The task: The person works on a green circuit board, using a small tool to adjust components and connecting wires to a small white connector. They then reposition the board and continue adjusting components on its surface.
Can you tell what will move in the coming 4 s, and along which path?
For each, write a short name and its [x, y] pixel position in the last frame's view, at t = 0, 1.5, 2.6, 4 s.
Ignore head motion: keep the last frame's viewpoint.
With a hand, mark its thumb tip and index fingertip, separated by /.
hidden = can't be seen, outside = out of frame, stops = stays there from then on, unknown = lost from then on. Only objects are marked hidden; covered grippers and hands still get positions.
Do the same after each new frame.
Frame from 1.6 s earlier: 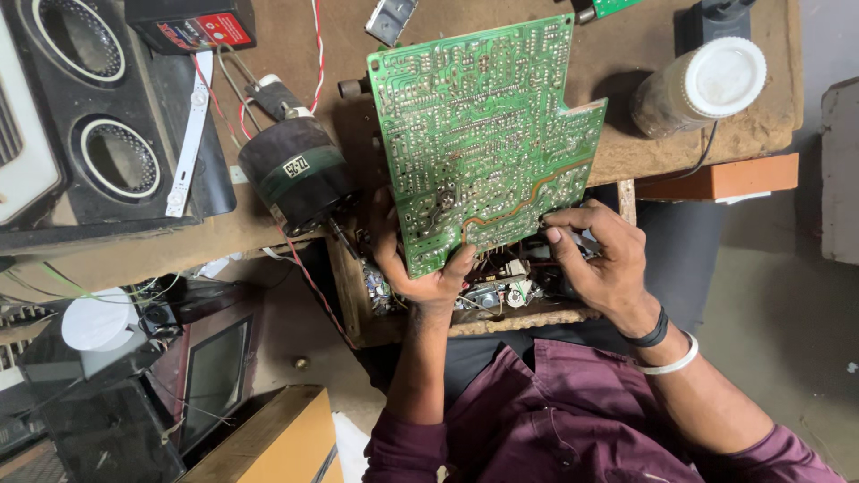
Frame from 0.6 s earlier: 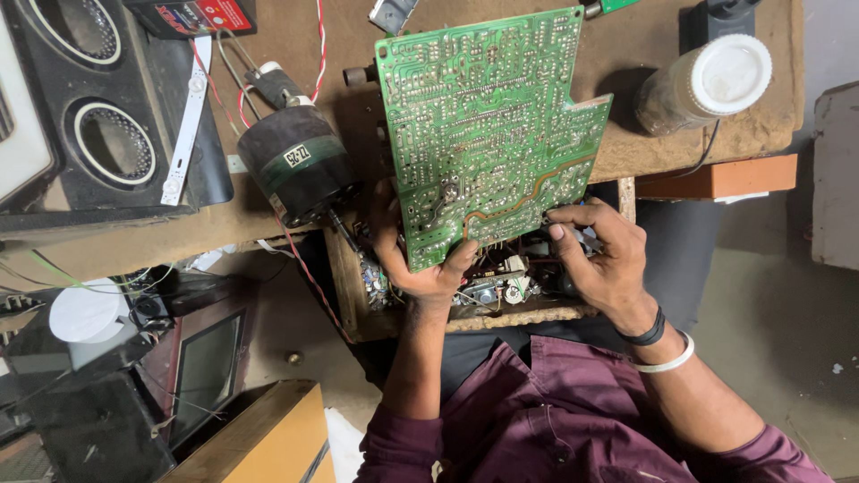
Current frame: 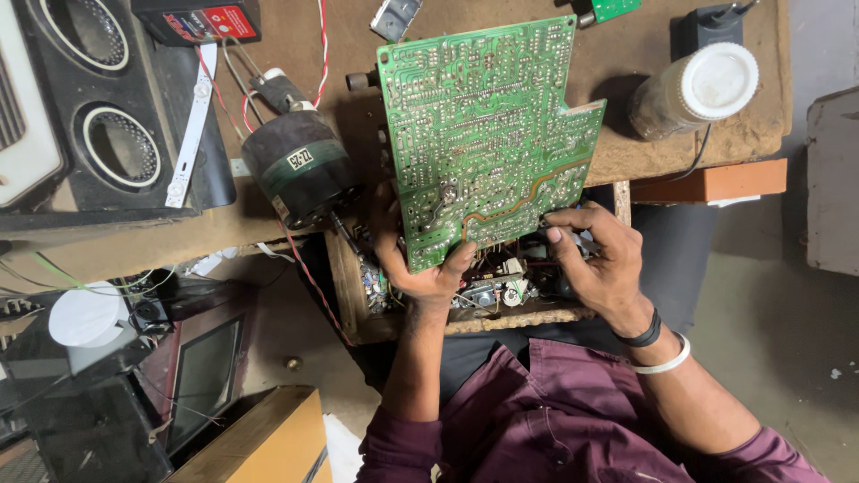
small flat metal tool: [574, 235] [485, 183] [596, 149] [559, 117]
right hand: [553, 228]/[557, 218] [464, 175]/[466, 171] [571, 133]/[581, 127] [562, 110]/[554, 98]

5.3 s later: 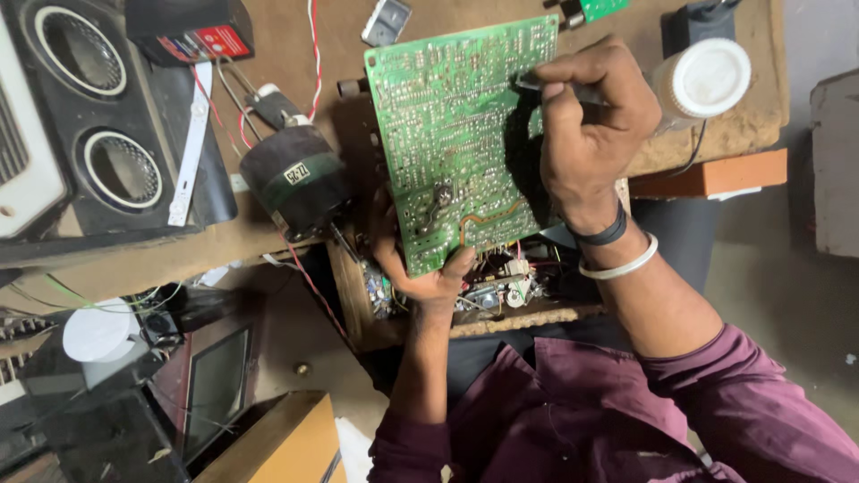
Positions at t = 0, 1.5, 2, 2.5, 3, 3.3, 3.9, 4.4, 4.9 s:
large green circuit board: [472, 137] [481, 154] stops
small flat metal tool: [564, 89] [505, 117] [492, 114] [481, 122] [478, 142] [484, 175] [468, 194] [441, 188] [441, 195]
right hand: [558, 82]/[548, 75] [506, 111]/[500, 102] [494, 115]/[481, 100] [484, 125]/[469, 108] [477, 146]/[463, 129] [482, 174]/[469, 160] [460, 192]/[457, 178] [422, 190]/[423, 172] [424, 190]/[424, 177]

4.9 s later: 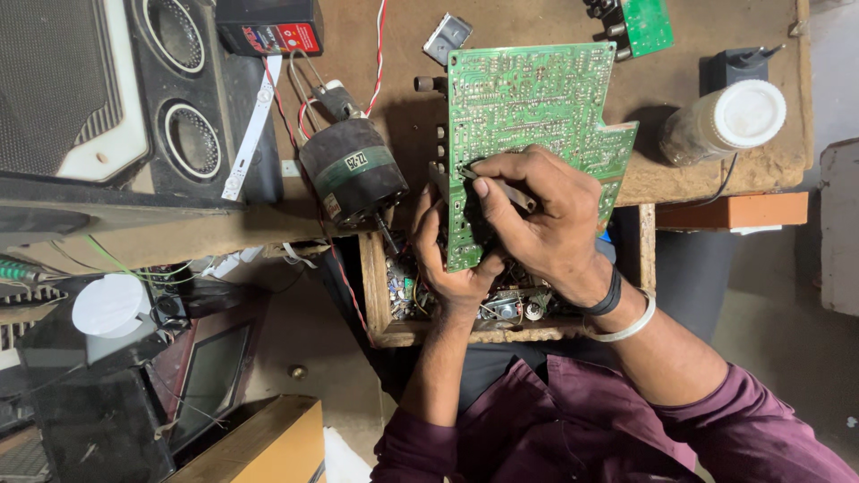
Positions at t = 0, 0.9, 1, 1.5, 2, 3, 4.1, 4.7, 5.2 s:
large green circuit board: [529, 152] [530, 149] [529, 145] [532, 146] [530, 138] stops
small flat metal tool: [499, 186] [498, 195] [501, 188] [491, 198] [495, 206] [499, 188] stops
right hand: [483, 180]/[486, 166] [477, 182]/[471, 165] [480, 176]/[474, 161] [469, 187]/[464, 169] [474, 202]/[474, 191] [478, 189]/[479, 180] [479, 187]/[476, 181] [475, 186]/[474, 171] [471, 183]/[475, 179]

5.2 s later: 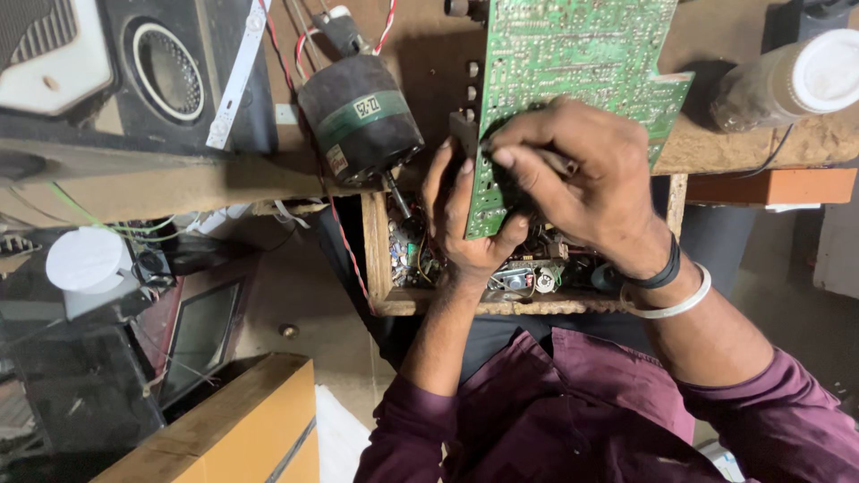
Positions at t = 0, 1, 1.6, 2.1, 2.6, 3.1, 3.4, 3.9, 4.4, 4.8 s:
small flat metal tool: [537, 157] [592, 149] [563, 218] [572, 221] [539, 232] [536, 234] [539, 240] [579, 226] [631, 221] [603, 236]
left hand: [526, 226]/[468, 165] [530, 223]/[470, 168] [527, 217]/[469, 164] [507, 221]/[468, 160] [505, 229]/[466, 158] [508, 231]/[464, 159] [507, 223]/[466, 159] [511, 221]/[469, 157] [541, 226]/[466, 159] [557, 224]/[473, 162]
right hand: [501, 152]/[507, 147] [571, 139]/[580, 134] [536, 215]/[548, 201] [549, 218]/[558, 205] [512, 227]/[524, 213] [510, 229]/[518, 214] [522, 235]/[522, 217] [556, 219]/[568, 211] [604, 210]/[623, 211] [582, 231]/[595, 217]

